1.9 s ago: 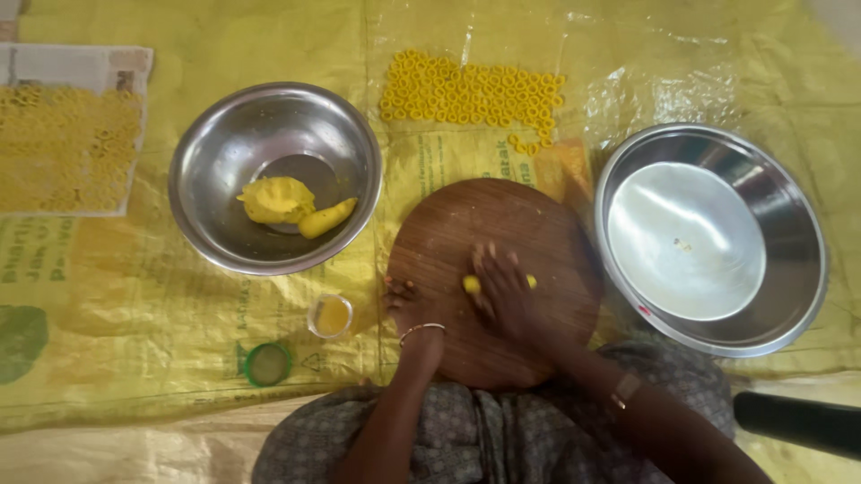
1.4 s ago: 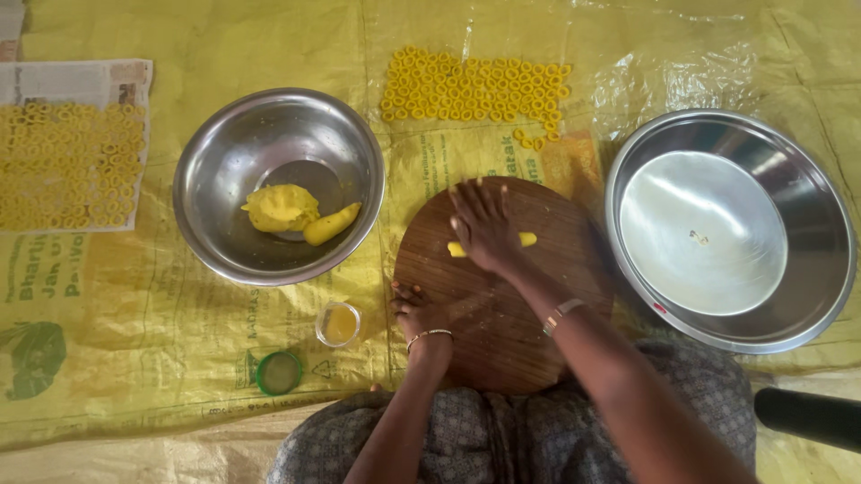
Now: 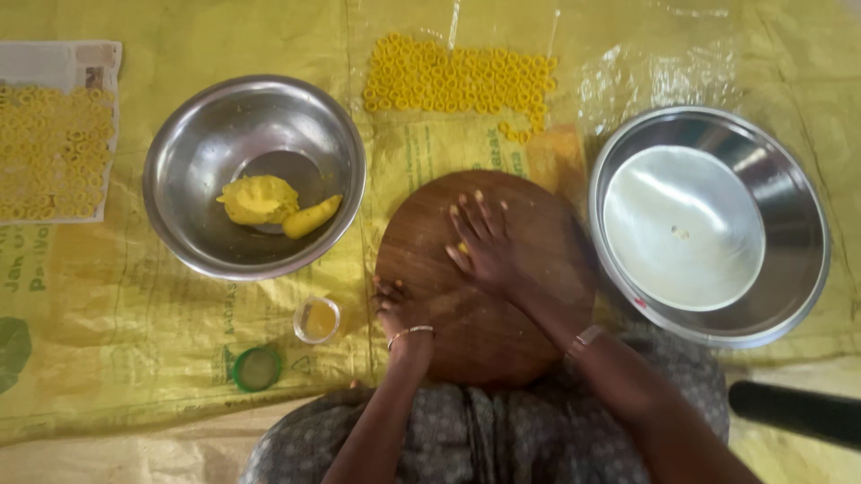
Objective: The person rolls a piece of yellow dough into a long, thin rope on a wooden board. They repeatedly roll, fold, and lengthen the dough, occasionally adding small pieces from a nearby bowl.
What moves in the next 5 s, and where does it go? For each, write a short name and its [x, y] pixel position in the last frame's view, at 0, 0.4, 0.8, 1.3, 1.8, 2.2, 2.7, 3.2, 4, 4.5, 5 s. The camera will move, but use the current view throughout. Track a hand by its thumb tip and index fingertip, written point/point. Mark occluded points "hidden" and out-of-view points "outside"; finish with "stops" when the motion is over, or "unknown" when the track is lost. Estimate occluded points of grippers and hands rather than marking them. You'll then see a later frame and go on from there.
small yellow dough rope: [476, 247] [480, 270] [484, 241] [509, 309] [484, 273] [497, 307] [478, 266] [509, 317] [482, 302] [486, 288] [487, 293]
right hand: [450, 248]/[453, 210] [465, 274]/[459, 240] [431, 244]/[430, 204] [483, 352]/[469, 313] [436, 274]/[433, 235] [471, 308]/[460, 295] [465, 248]/[470, 212] [499, 364]/[480, 334] [458, 334]/[440, 311] [487, 306]/[489, 268] [471, 312]/[463, 272]

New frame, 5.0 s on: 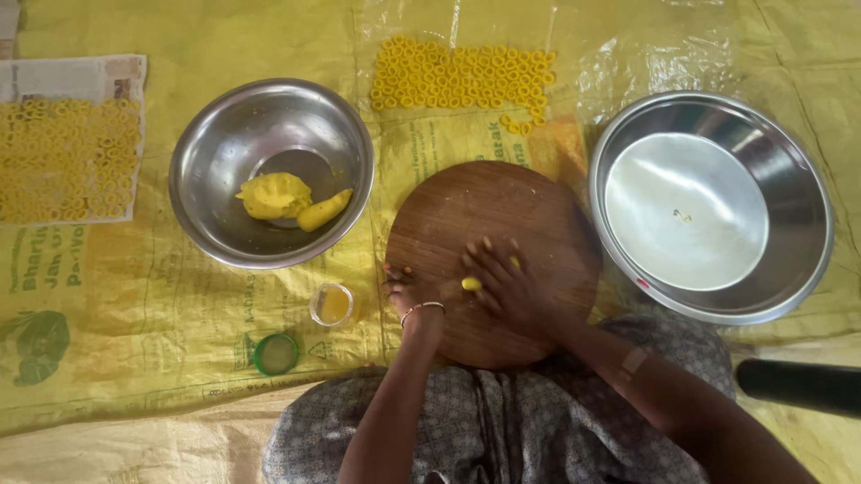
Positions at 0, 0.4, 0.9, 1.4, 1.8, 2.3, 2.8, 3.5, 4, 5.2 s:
small yellow dough rope: [491, 277] [479, 268] [484, 260] [484, 260] [481, 260] [506, 304] [485, 276] [508, 285] [482, 269] [499, 267]
left hand: [422, 290]/[401, 270] [429, 308]/[410, 285] [425, 296]/[409, 273] [429, 310]/[412, 280] [427, 295]/[410, 279] [427, 293]/[409, 273] [428, 292]/[408, 270] [427, 291]/[409, 271] [426, 295]/[413, 284] [424, 295]/[402, 271]
right hand: [477, 296]/[468, 258] [463, 269]/[455, 236] [528, 232]/[530, 211] [509, 238]/[515, 215] [469, 206]/[474, 171] [496, 332]/[482, 298] [450, 282]/[434, 252] [513, 298]/[509, 263] [477, 272]/[476, 233] [508, 263]/[501, 244]

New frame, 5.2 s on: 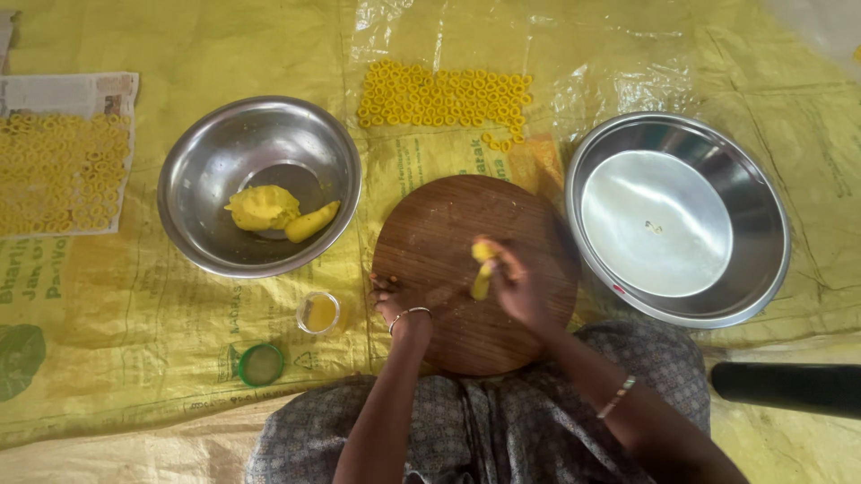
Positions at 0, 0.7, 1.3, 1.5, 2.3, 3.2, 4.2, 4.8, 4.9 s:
small yellow dough rope: [483, 269] [483, 254] [451, 230] [468, 269] hidden [470, 251] [473, 248] [499, 264] [500, 279]
left hand: [411, 300]/[389, 277] [414, 307]/[396, 284] [412, 303]/[395, 283] [423, 294]/[393, 278] [408, 310]/[392, 283] [456, 336]/[450, 325] [480, 340]/[469, 312] [418, 329]/[374, 286] [419, 319]/[372, 275]
right hand: [491, 265]/[484, 248] [438, 245]/[440, 209] [403, 199]/[402, 170] [428, 285]/[415, 247] [460, 250]/[459, 215] [439, 219]/[442, 189] [435, 242]/[432, 212] [502, 258]/[500, 235] [504, 288]/[503, 261]

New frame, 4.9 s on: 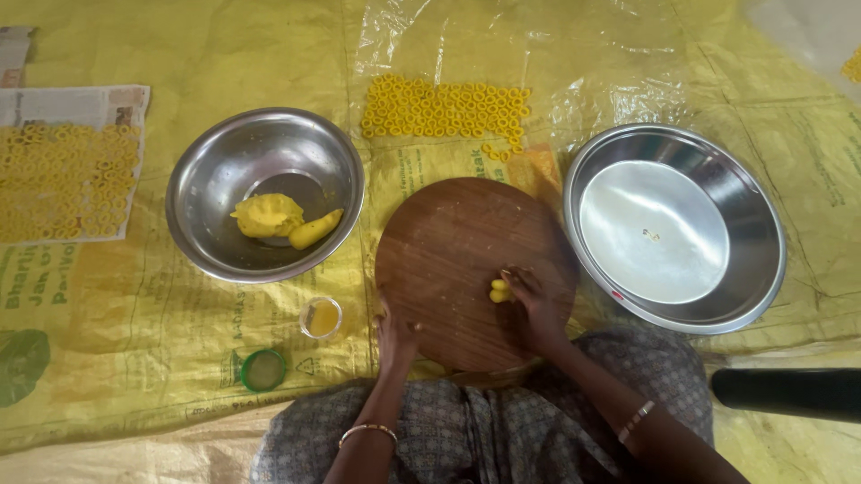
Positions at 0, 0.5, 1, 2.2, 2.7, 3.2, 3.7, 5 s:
small yellow dough rope: [502, 289] [483, 245] [493, 265] [487, 256] [499, 302] [469, 281] [489, 264] [485, 284]
right hand: [505, 298]/[505, 271] [470, 211]/[482, 183] [459, 259]/[454, 230] [457, 231]/[458, 196] [475, 341]/[472, 297] [428, 288]/[435, 252] [505, 274]/[487, 255] [526, 261]/[526, 263]

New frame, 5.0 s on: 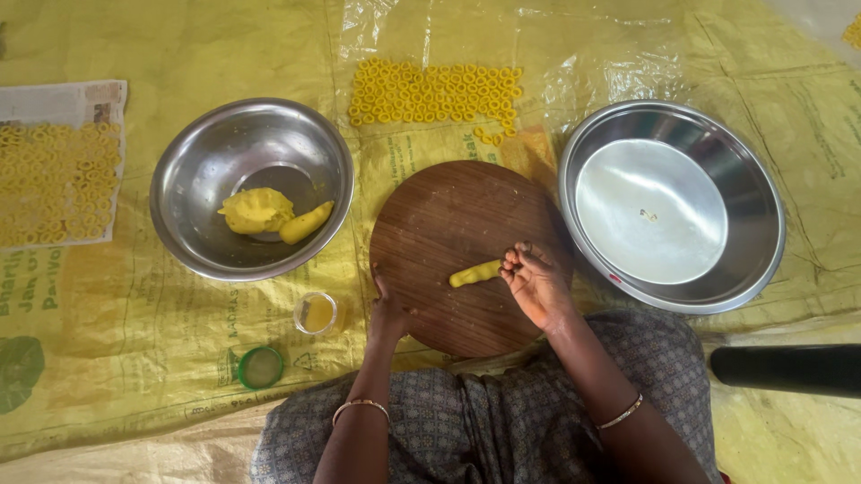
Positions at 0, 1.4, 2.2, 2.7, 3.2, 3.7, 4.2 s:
small yellow dough rope: [480, 273] [451, 218] [485, 255] [481, 254] [467, 223] [465, 261] [451, 264]
right hand: [521, 248]/[521, 250] [415, 197]/[417, 167] [490, 277]/[490, 246] [463, 266]/[462, 234] [423, 205]/[425, 174] [428, 289]/[432, 250] [407, 282]/[412, 249]

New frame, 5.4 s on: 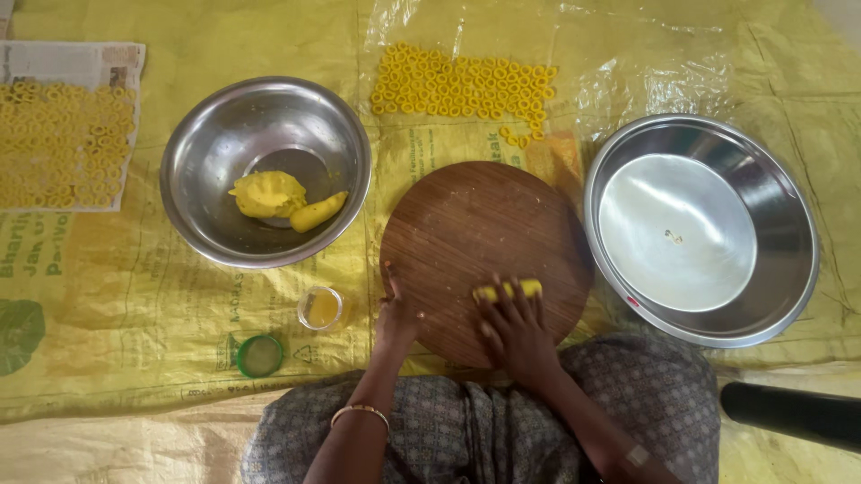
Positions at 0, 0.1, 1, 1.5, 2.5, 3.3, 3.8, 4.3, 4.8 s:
small yellow dough rope: [507, 290] [508, 298] [489, 295] [478, 270] [488, 218] [492, 227] [511, 291] [493, 245] [509, 288]
right hand: [483, 326]/[482, 288] [490, 339]/[484, 303] [453, 335]/[453, 294] [437, 288]/[436, 257] [460, 183]/[468, 154] [447, 215]/[441, 183] [496, 343]/[484, 311] [437, 244]/[440, 207] [502, 310]/[492, 281]

